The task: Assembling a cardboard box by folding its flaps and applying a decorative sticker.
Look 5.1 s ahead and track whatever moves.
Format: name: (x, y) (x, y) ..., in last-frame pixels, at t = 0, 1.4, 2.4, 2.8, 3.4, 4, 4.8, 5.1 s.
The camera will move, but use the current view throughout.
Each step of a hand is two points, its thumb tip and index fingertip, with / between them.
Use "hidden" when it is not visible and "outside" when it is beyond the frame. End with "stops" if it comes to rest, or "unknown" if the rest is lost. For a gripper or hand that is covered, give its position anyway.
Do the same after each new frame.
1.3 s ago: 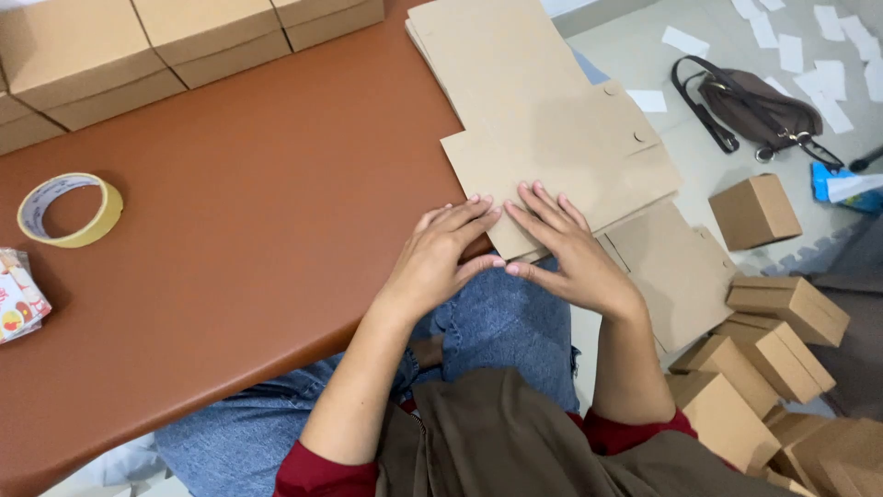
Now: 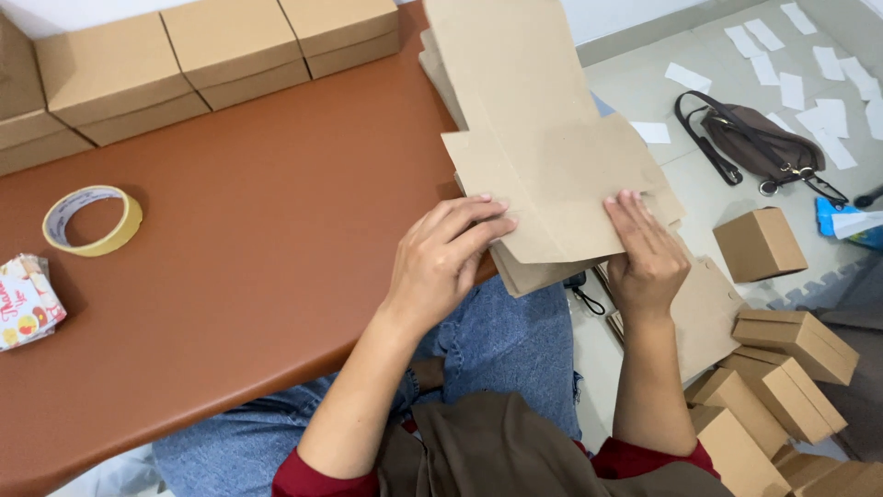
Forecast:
brown cardboard box blank: (541, 138) (485, 175) (278, 244) (276, 241) (277, 244) (291, 252) (319, 254) (322, 256)
left hand: (495, 235)/(510, 231) (386, 301)/(412, 291) (223, 377)/(212, 379) (232, 362)/(204, 344) (187, 384)/(167, 343) (272, 394)/(254, 353) (329, 317)/(270, 276) (336, 312)/(270, 279)
right hand: (624, 223)/(603, 202) (524, 102)/(538, 67) (399, 279)/(393, 247) (385, 299)/(361, 276) (231, 434)/(200, 369) (394, 336)/(372, 272) (399, 294)/(405, 246) (386, 319)/(368, 288)

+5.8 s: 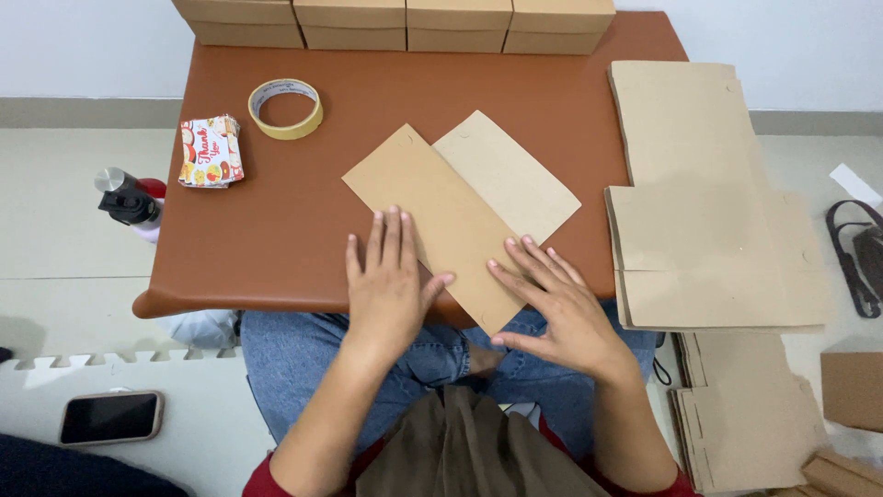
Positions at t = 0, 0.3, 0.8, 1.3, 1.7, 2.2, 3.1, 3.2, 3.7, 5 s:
brown cardboard box blank: (462, 214) (460, 211) (442, 208) (430, 202) (433, 202) (431, 202) (421, 213) (427, 213) (421, 216) (452, 181)
left hand: (453, 278)/(407, 219) (456, 280)/(430, 224) (419, 236)/(426, 201) (464, 252)/(454, 203) (465, 254)/(452, 204) (484, 272)/(472, 249) (422, 280)/(397, 200) (437, 284)/(405, 195) (434, 270)/(419, 219) (473, 306)/(478, 253)
right hand: (487, 345)/(486, 268) (495, 311)/(478, 272) (508, 264)/(542, 217) (460, 207)/(485, 175) (464, 197)/(480, 161) (504, 244)/(525, 200) (487, 236)/(459, 211) (437, 267)/(404, 245) (456, 254)/(478, 213) (540, 137)/(545, 135)

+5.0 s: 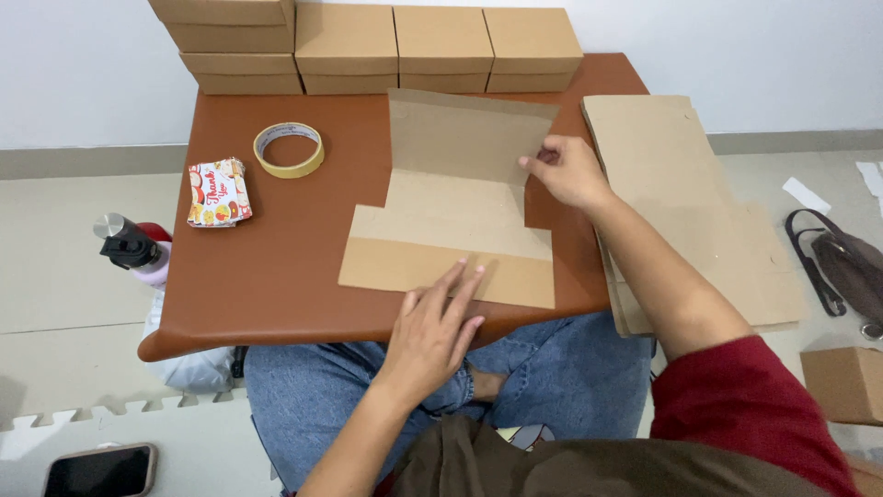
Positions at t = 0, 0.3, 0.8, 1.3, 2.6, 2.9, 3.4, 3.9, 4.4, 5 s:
brown cardboard box blank: (453, 207) (442, 187) (445, 196) (454, 226) (445, 224) (446, 221) (434, 218) stops
left hand: (483, 321)/(485, 270) (473, 289)/(483, 247) (464, 281)/(460, 230) (476, 337)/(480, 312) (486, 303)/(476, 304) (486, 306)/(478, 292) (488, 302)/(470, 259) stops
right hand: (528, 164)/(533, 162) (491, 143)/(494, 142) (540, 232)/(533, 221) (543, 346)/(546, 321) (497, 303)/(544, 252) (497, 302)/(531, 243) (511, 302)/(488, 261) (485, 227)/(500, 192) (483, 231)/(468, 192) (468, 174)/(496, 143)

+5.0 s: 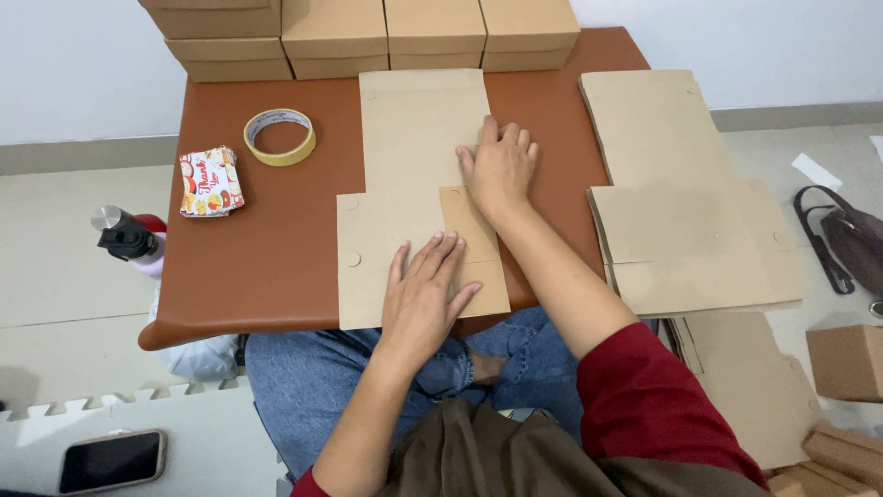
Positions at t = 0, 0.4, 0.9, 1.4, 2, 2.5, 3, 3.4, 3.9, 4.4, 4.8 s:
brown cardboard box blank: (424, 203) (424, 201) (422, 200) (422, 199) (414, 201) (420, 200) (425, 195) (427, 194) (428, 193) (430, 190) (436, 190)
left hand: (482, 285)/(463, 244) (482, 286)/(464, 245) (484, 285)/(465, 244) (482, 285)/(464, 244) (439, 305)/(418, 279) (400, 336)/(345, 308) (381, 318)/(303, 291) (431, 316)/(433, 297) (411, 276)/(342, 248) (409, 278)/(334, 212) (409, 280)/(413, 224)
right hand: (461, 156)/(490, 122) (458, 146)/(479, 102) (450, 142)/(445, 108) (418, 127)/(443, 107) (454, 334)/(441, 277) (467, 318)/(444, 273) (463, 317)/(450, 275) (464, 316)/(437, 283) stops

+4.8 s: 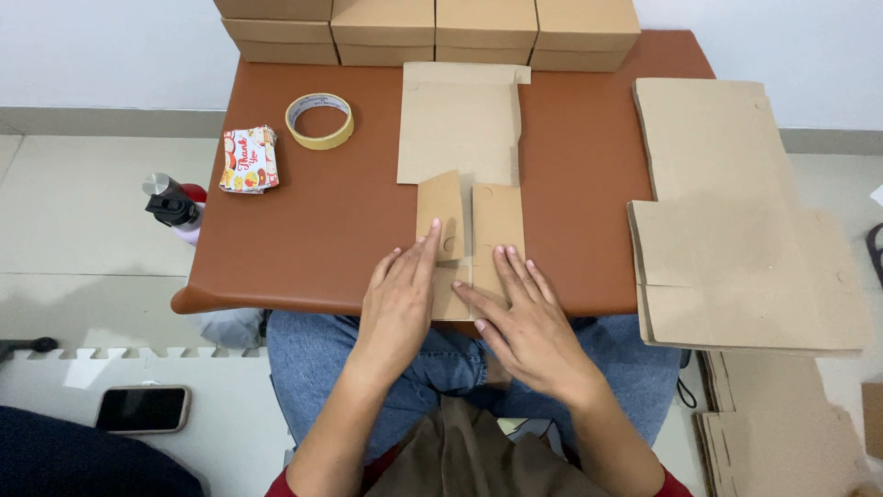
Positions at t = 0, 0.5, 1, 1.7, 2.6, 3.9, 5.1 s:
brown cardboard box blank: (464, 191) (464, 190) (469, 189) (466, 190) (473, 200) (473, 201) (485, 205)
left hand: (426, 279)/(436, 223) (441, 242)/(429, 191) (444, 215)/(409, 158) (437, 171)/(438, 159) (436, 174)/(442, 166) (449, 110)/(426, 88) (432, 105)/(428, 108)
right hand: (477, 322)/(454, 288) (431, 308)/(451, 246) (431, 307)/(453, 246) (434, 324)/(442, 252) (442, 348)/(449, 270) (441, 349)/(451, 269) (511, 327)/(474, 296)

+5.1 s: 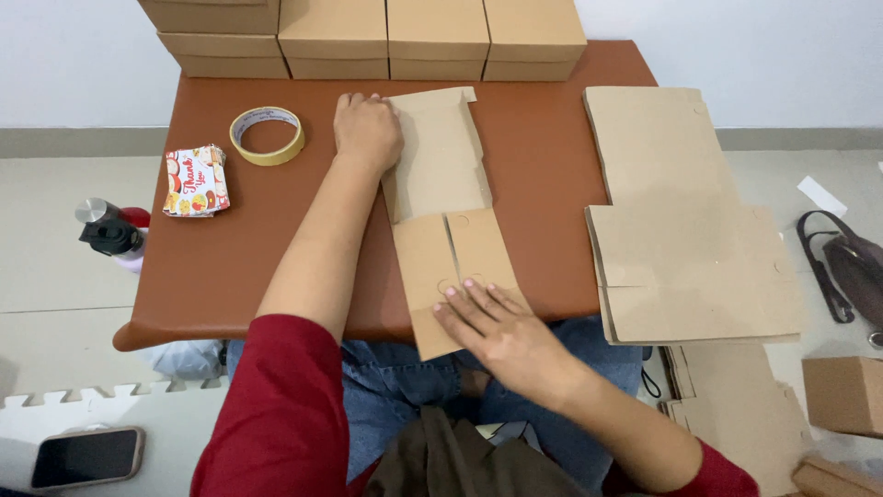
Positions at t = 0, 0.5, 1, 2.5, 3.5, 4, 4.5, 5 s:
brown cardboard box blank: (446, 217) (447, 230) (411, 237) (394, 232) (391, 234) (397, 240) (453, 223) (489, 214)
left hand: (387, 118)/(383, 121) (345, 245)/(313, 225) (284, 280)/(244, 245) (507, 291)/(501, 310) (509, 291)/(501, 303) (514, 301)/(518, 290) (506, 332)/(511, 343) (430, 297)/(424, 276)
right hand: (478, 339)/(440, 311) (594, 262)/(553, 264) (581, 232)/(526, 207) (527, 270)/(524, 274) (521, 270)/(519, 284) (517, 264)/(514, 268) (523, 276)/(520, 273) (520, 252)/(517, 245)

